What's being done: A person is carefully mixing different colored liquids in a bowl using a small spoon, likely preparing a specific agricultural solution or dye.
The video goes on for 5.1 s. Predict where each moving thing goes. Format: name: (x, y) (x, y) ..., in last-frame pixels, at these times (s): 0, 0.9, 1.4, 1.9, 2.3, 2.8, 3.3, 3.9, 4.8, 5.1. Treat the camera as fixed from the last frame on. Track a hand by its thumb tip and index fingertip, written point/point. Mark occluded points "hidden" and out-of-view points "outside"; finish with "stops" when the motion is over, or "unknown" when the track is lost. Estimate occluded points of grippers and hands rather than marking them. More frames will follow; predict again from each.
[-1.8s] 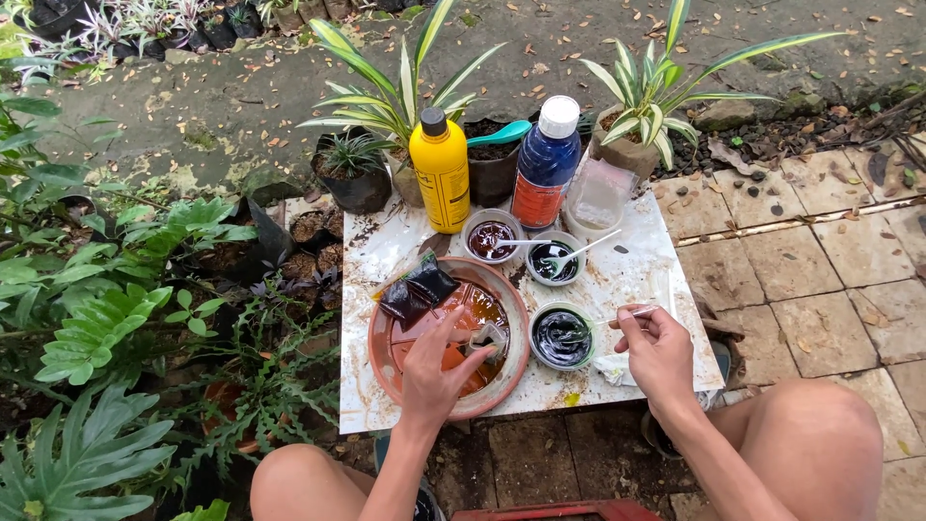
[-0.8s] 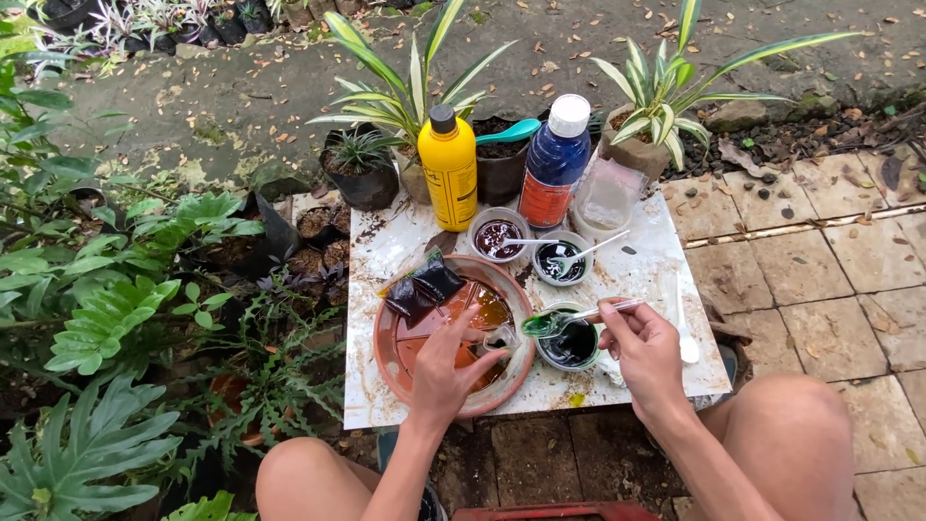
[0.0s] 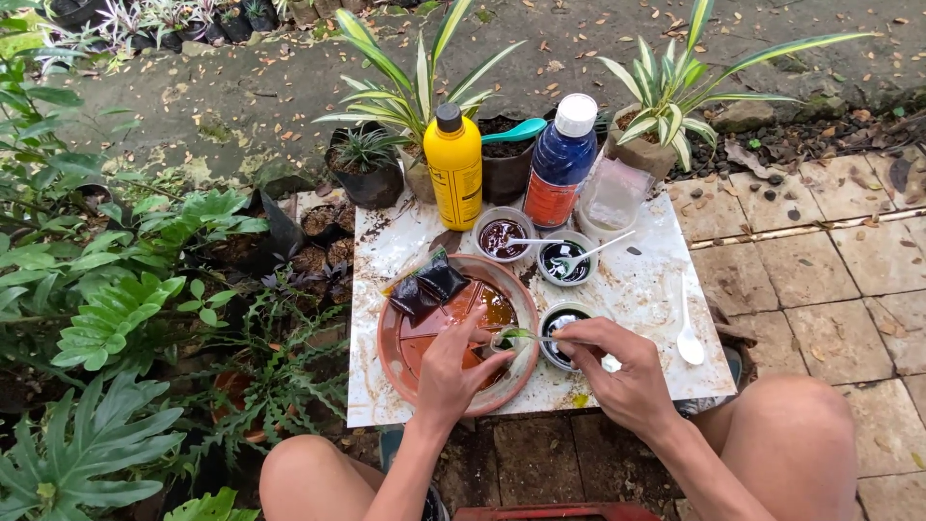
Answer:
clear plastic spoon: (550, 339) (610, 317) (614, 322) (607, 322) (608, 326) (595, 340) (601, 337) (603, 336) (614, 322) (608, 320)
right hand: (567, 349)/(555, 336) (639, 304)/(634, 300) (642, 313)/(634, 311) (627, 309)/(619, 307) (603, 323)/(599, 312) (595, 355)/(592, 336) (601, 352)/(601, 335) (605, 350)/(605, 333) (638, 309)/(631, 310) (630, 308)/(623, 311)

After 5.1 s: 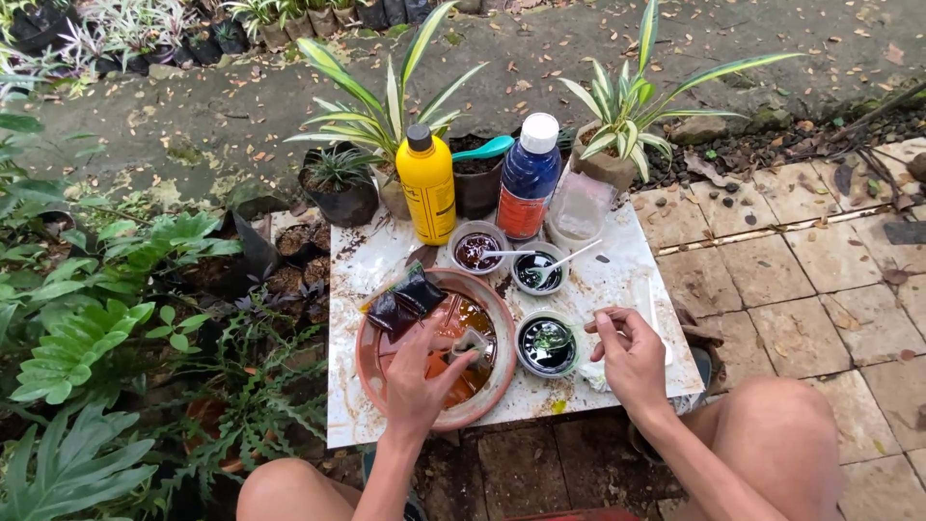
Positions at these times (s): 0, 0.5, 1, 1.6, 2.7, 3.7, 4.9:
clear plastic spoon: (580, 329) (581, 332) (585, 325) (553, 326) (541, 331) (588, 330) (586, 331)
left hand: (473, 361)/(441, 318) (471, 361)/(438, 318) (478, 365)/(443, 319) (492, 370)/(458, 321) (488, 369)/(453, 320) (477, 362)/(439, 316) (478, 363)/(441, 315)
right hand: (600, 316)/(594, 319) (599, 317)/(594, 319) (610, 312)/(603, 318) (576, 315)/(569, 314) (576, 319)/(567, 311) (617, 315)/(609, 315) (608, 316)/(602, 313)

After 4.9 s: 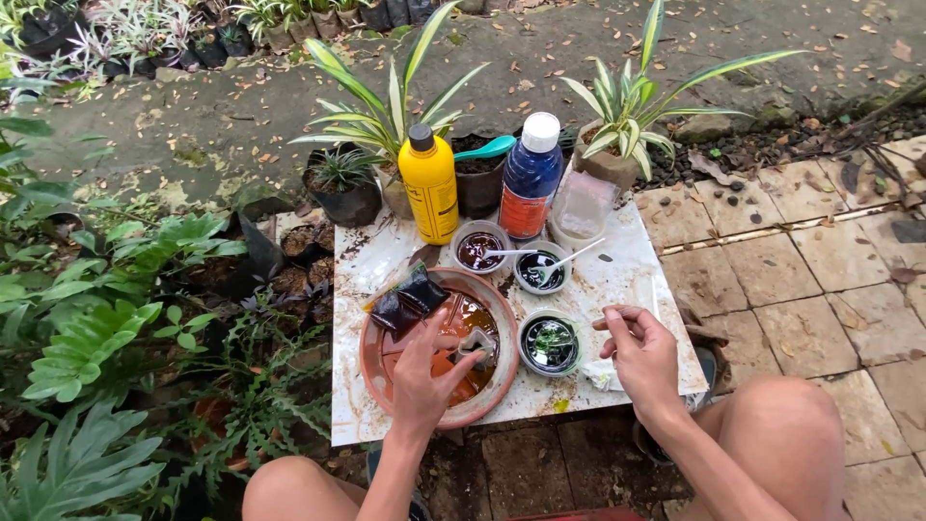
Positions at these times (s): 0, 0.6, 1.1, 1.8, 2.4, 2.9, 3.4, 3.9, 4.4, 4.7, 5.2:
clear plastic spoon: (586, 329) (583, 332) (588, 327) (558, 321) (529, 335) (524, 339) (577, 324) stops
right hand: (608, 313)/(603, 310) (601, 317)/(595, 319) (610, 315)/(601, 318) (584, 308)/(578, 307) (549, 334)/(540, 324) (547, 342)/(536, 328) (604, 307)/(596, 307) (613, 311)/(607, 310) (609, 312)/(602, 309) stops

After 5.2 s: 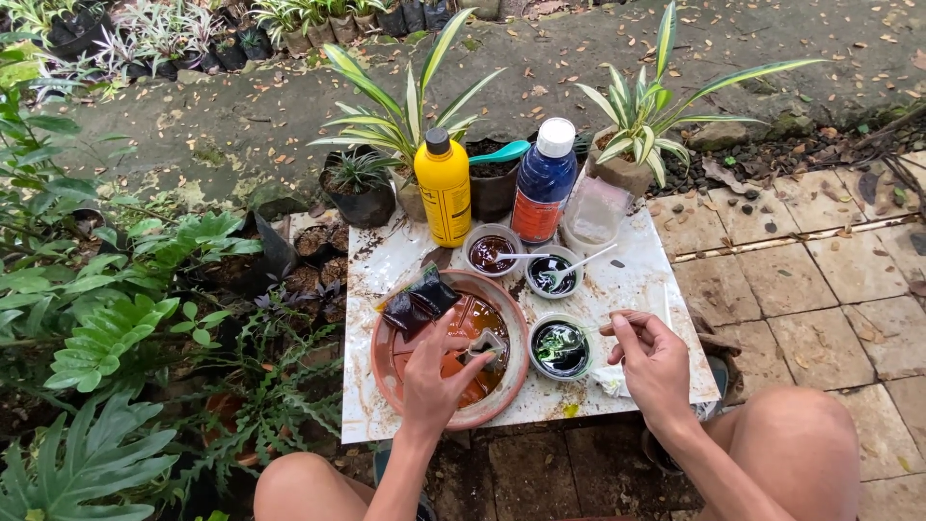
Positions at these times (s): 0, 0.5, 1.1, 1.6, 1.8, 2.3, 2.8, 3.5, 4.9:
clear plastic spoon: (590, 333) (591, 333) (591, 333) (591, 333) (593, 334) (592, 335) (594, 335) (597, 337) (536, 339)
right hand: (616, 319)/(608, 318) (616, 319)/(608, 318) (616, 319)/(608, 320) (616, 319)/(608, 319) (618, 318)/(610, 319) (618, 319)/(612, 318) (617, 320)/(611, 320) (615, 322)/(611, 323) (556, 343)/(546, 329)

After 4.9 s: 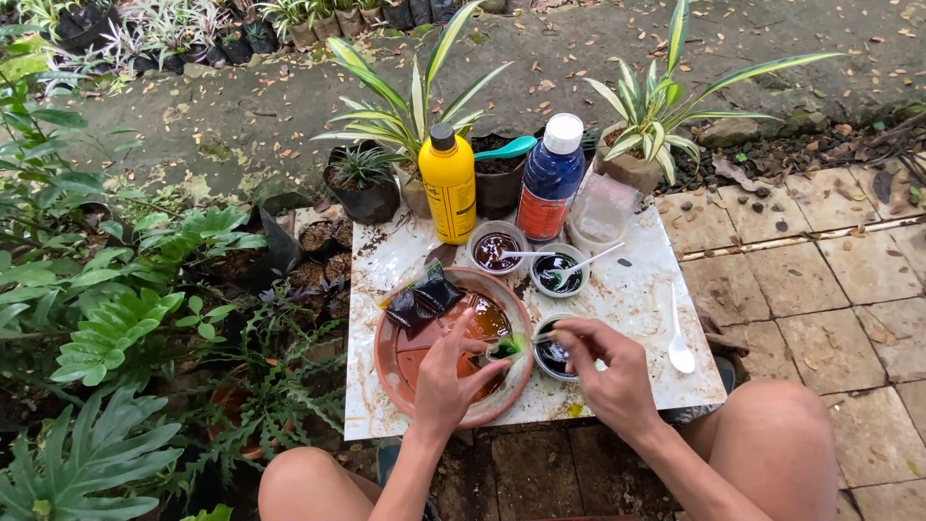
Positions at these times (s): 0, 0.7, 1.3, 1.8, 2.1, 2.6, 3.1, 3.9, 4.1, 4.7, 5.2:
clear plastic spoon: (543, 339) (576, 325) (600, 338) stops
small clear plastic pouch: (499, 353) (493, 350) (493, 350) (492, 349) (493, 348) (491, 349) (486, 349) (489, 347) (489, 348) (482, 339) (479, 339)
left hand: (505, 367)/(468, 311) (498, 364)/(456, 310) (493, 363)/(450, 310) (492, 364)/(449, 311) (493, 364)/(450, 312) (490, 363)/(447, 310) (489, 362)/(445, 311) (488, 358)/(447, 306) (488, 358)/(445, 306) (482, 354)/(439, 304) (481, 353)/(437, 304)
right hand: (563, 343)/(553, 329) (604, 319)/(595, 311) (615, 330)/(615, 326) (607, 334)/(607, 332) (606, 331)/(608, 329) (641, 313)/(661, 297) (716, 309)/(728, 295) (655, 314)/(716, 263) (619, 332)/(654, 294) outside outside

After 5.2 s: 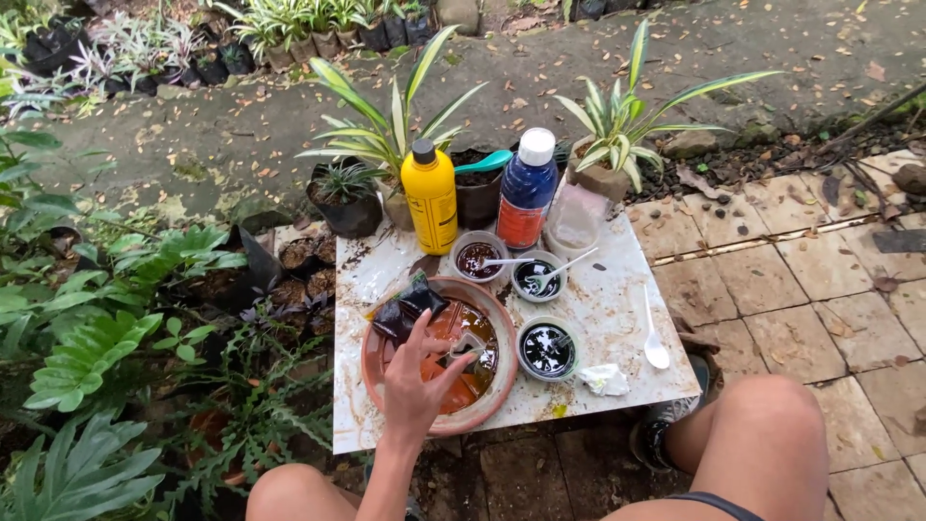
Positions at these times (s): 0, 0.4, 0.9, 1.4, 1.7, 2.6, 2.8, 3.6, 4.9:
small clear plastic pouch: (466, 347) (465, 348) (468, 351) (471, 350) (472, 351) (474, 352) (474, 352) (473, 368) (482, 359)
left hand: (468, 362)/(424, 314) (468, 361)/(423, 314) (470, 363)/(426, 317) (471, 365)/(429, 315) (473, 366)/(431, 316) (475, 364)/(434, 315) (476, 365)/(432, 315) (476, 381)/(434, 332) (483, 374)/(442, 326)

